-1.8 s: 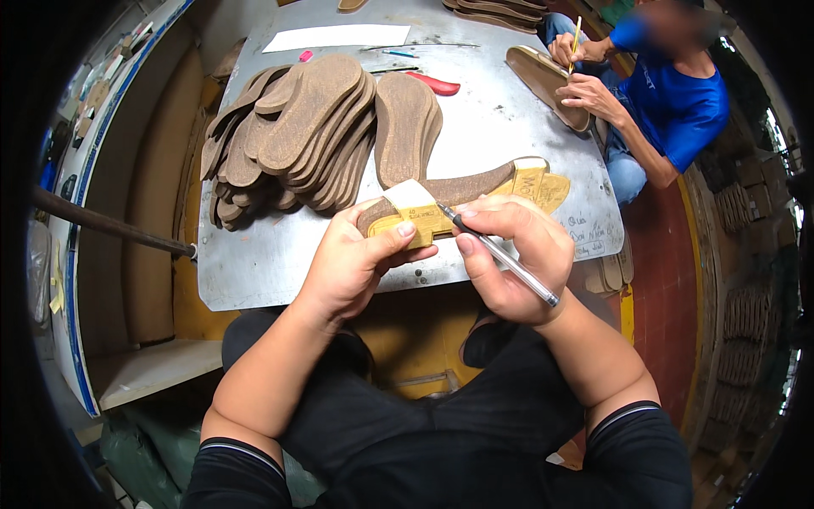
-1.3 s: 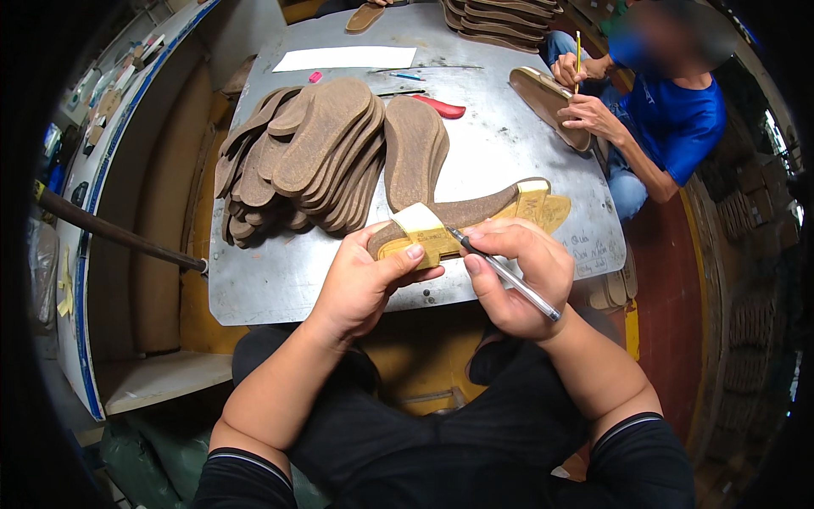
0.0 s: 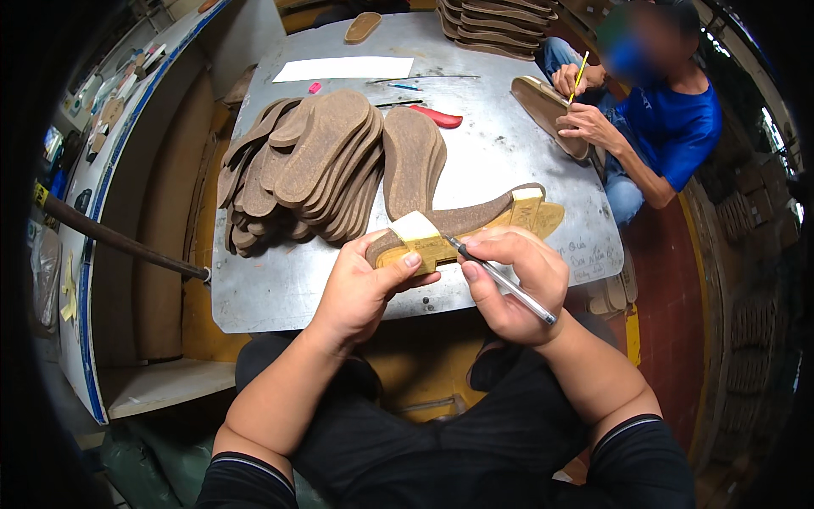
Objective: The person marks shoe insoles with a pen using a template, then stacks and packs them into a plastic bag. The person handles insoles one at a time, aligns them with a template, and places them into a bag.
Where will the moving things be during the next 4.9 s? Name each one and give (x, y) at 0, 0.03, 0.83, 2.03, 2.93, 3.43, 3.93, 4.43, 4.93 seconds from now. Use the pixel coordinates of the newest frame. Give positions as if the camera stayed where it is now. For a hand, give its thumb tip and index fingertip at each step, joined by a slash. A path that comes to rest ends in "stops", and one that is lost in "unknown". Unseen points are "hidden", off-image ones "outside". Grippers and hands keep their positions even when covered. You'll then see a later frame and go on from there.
brown cork insole: (463, 219) (463, 217) (463, 213) (468, 200) (435, 190) (436, 189) (436, 188) (432, 197) (423, 205)
yellow insole template: (471, 237) (470, 235) (470, 231) (480, 220) (455, 206) (452, 206) (451, 207) (443, 217) (434, 224)
clear ballpoint pen: (500, 279) (500, 278) (502, 275) (506, 293) (473, 290) (474, 292) (471, 297) (457, 302) (443, 310)
left hand: (419, 254)/(427, 237) (419, 254)/(427, 237) (416, 248)/(425, 230) (407, 244)/(417, 220) (384, 227)/(402, 212) (381, 227)/(400, 211) (379, 228)/(398, 212) (390, 227)/(407, 218) (395, 232)/(406, 224)
right hand: (471, 261)/(475, 246) (472, 260)/(474, 245) (474, 256)/(478, 243) (474, 271)/(482, 258) (448, 274)/(453, 270) (449, 274)/(455, 271) (447, 278)/(453, 276) (429, 289)/(433, 276) (419, 294)/(425, 288)

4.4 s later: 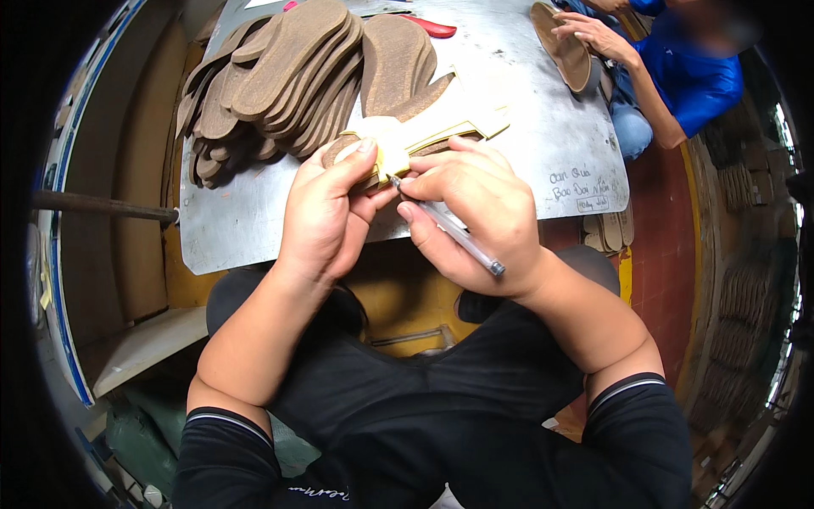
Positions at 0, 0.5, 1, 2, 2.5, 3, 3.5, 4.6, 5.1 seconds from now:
brown cork insole: (417, 104) (407, 113) (405, 112) (416, 145) (402, 151) (427, 166) (382, 109) (406, 121) (404, 119)
yellow insole template: (430, 127) (412, 136) (411, 137) (404, 130) (398, 134) (427, 146) hidden (475, 151) (475, 151)
clear ballpoint pen: (446, 225) (428, 236) (429, 236) (424, 239) (465, 183) (521, 118) (595, 112) (558, 116) (552, 116)
left hand: (365, 139)/(387, 128) (372, 143)/(386, 135) (364, 141)/(388, 135) (351, 139)/(382, 131) (343, 136)/(373, 127) (354, 133)/(386, 135) (286, 103)/(326, 95) (306, 106)/(353, 104) (296, 105)/(356, 104)
right hand: (412, 210)/(416, 194) (399, 216)/(406, 208) (398, 218)/(406, 209) (396, 217)/(398, 210) (420, 176)/(414, 140) (471, 173)/(490, 90) (553, 104)/(586, 90) (513, 102)/(515, 100) (506, 103)/(511, 101)

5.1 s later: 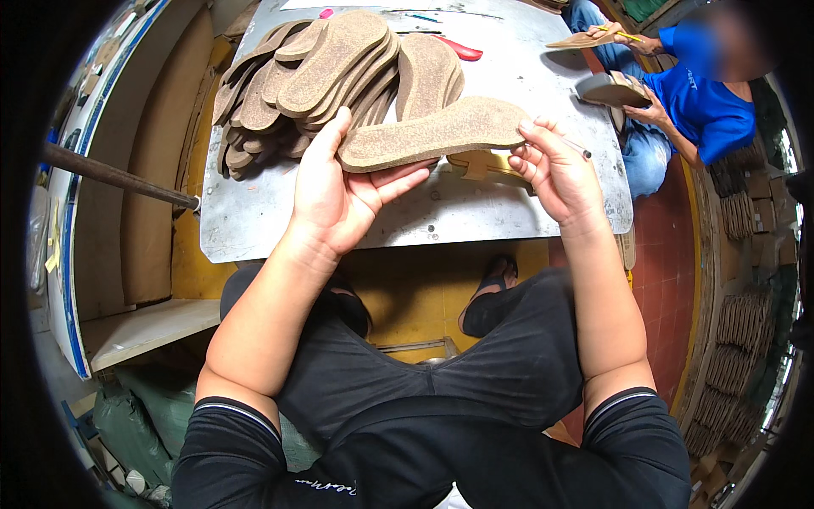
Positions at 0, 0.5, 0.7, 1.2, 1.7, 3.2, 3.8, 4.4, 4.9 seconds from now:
brown cork insole: (435, 134) (445, 129) (446, 127) (451, 128) (451, 129) (469, 124) (385, 122) (401, 134) (400, 134)
clear ballpoint pen: (567, 141) (568, 142) (572, 142) (585, 143) (588, 141) (595, 144) (540, 157) (501, 208) (508, 206)
left hand: (339, 108)/(391, 115) (344, 106)/(398, 115) (343, 109)/(390, 112) (346, 111)/(391, 114) (345, 110)/(392, 111) (349, 108)/(405, 115) (369, 118)/(403, 113) (398, 135)/(427, 135) (401, 137)/(432, 133)
right hand: (528, 127)/(531, 125) (525, 128)/(538, 121) (531, 126)/(542, 121) (550, 117)/(552, 119) (550, 119)/(556, 116) (558, 114)/(567, 114) (500, 138)/(509, 128) (460, 202)/(464, 179) (463, 198)/(473, 187)

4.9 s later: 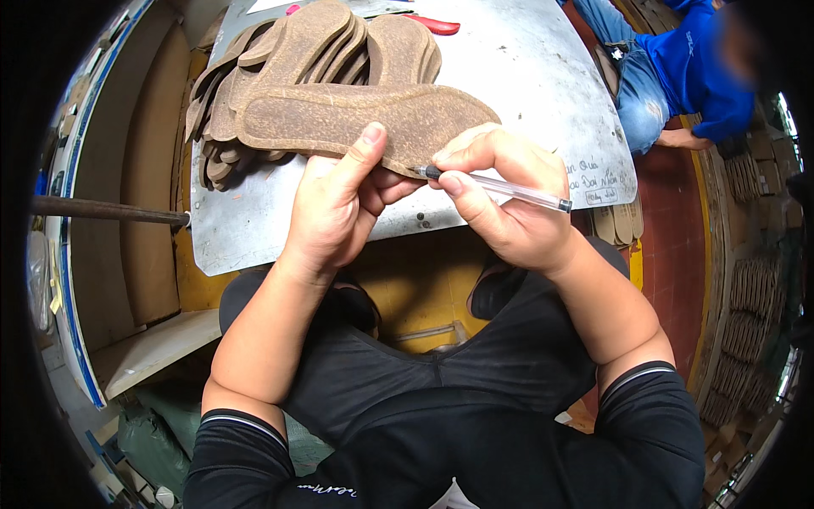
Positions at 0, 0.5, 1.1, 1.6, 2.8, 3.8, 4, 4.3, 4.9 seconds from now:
brown cork insole: (369, 123) (367, 122) (366, 124) (370, 126) (376, 121) (479, 123) (509, 135) (485, 127) (417, 48)
clear ballpoint pen: (493, 187) (492, 185) (492, 183) (547, 156) (529, 104) hidden hidden hidden (539, 100)
left hand: (368, 126)/(404, 117) (366, 122)/(400, 114) (364, 124)/(401, 118) (362, 123)/(401, 117) (368, 136)/(406, 142) (447, 208)/(431, 201) (460, 223)/(449, 123) (446, 202)/(432, 118) (434, 89)/(380, 37)
right hand: (441, 184)/(452, 170) (441, 183)/(452, 172) (442, 182)/(450, 171) (499, 127)/(480, 109) (490, 112)/(480, 92) (570, 76)/(552, 68) (560, 76)/(543, 73) (538, 65)/(503, 68) (523, 77)/(518, 84)

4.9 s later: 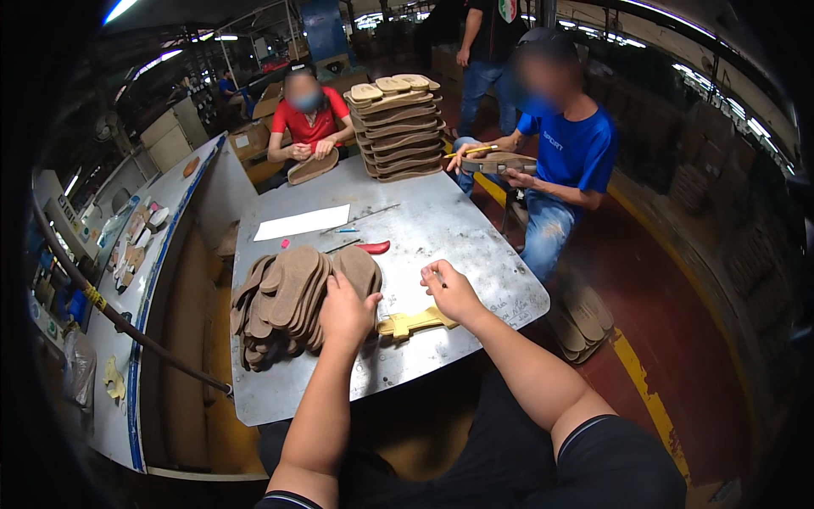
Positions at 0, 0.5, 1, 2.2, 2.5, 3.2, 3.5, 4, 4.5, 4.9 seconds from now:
clear ballpoint pen: (440, 280) (425, 290) hidden hidden (418, 309) stops
left hand: (374, 298)/(334, 271) (406, 379)/(400, 383) (344, 386)/(335, 392) (343, 406)/(307, 381) (430, 485)/(364, 414) (356, 415)/(359, 418) (350, 423)/(352, 431) (343, 427)/(418, 423) (376, 491)/(389, 472) (281, 393)/(383, 377)
right hand: (421, 271)/(426, 274) (428, 295)/(432, 274) (422, 301)/(441, 270) (394, 349)/(403, 316) (400, 415)/(343, 386) (467, 410)/(337, 436) (376, 420)/(394, 427) (365, 500)/(369, 493) outside/(380, 498) (388, 355)/(372, 446)

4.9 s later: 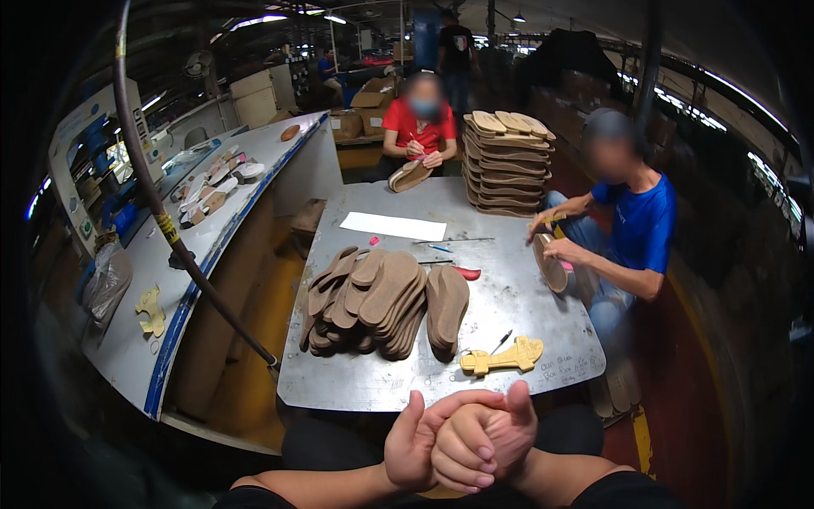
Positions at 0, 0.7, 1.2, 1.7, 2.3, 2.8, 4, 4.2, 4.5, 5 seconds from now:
yellow insole template: (502, 358) (502, 358) (502, 358) (502, 358) (502, 358) (502, 358) (502, 358) (502, 358) (502, 358) (467, 352)
clear ballpoint pen: (501, 342) (501, 342) (501, 342) (501, 342) (501, 342) (501, 342) (501, 342) (501, 342) (492, 346) (477, 352)
left hand: (405, 394)/(490, 398) (517, 466)/(536, 437) (532, 500)/(532, 474) outside outside outside (358, 385)/(357, 385) (363, 392)/(363, 391) (367, 386)/(367, 385) (391, 383)/(384, 388)
right hand: (524, 381)/(488, 456) (539, 451)/(523, 462) (522, 500)/outside outside outside outside (484, 374)/(500, 338) (492, 382)/(489, 343) (503, 363)/(489, 349) (493, 350)/(475, 340)

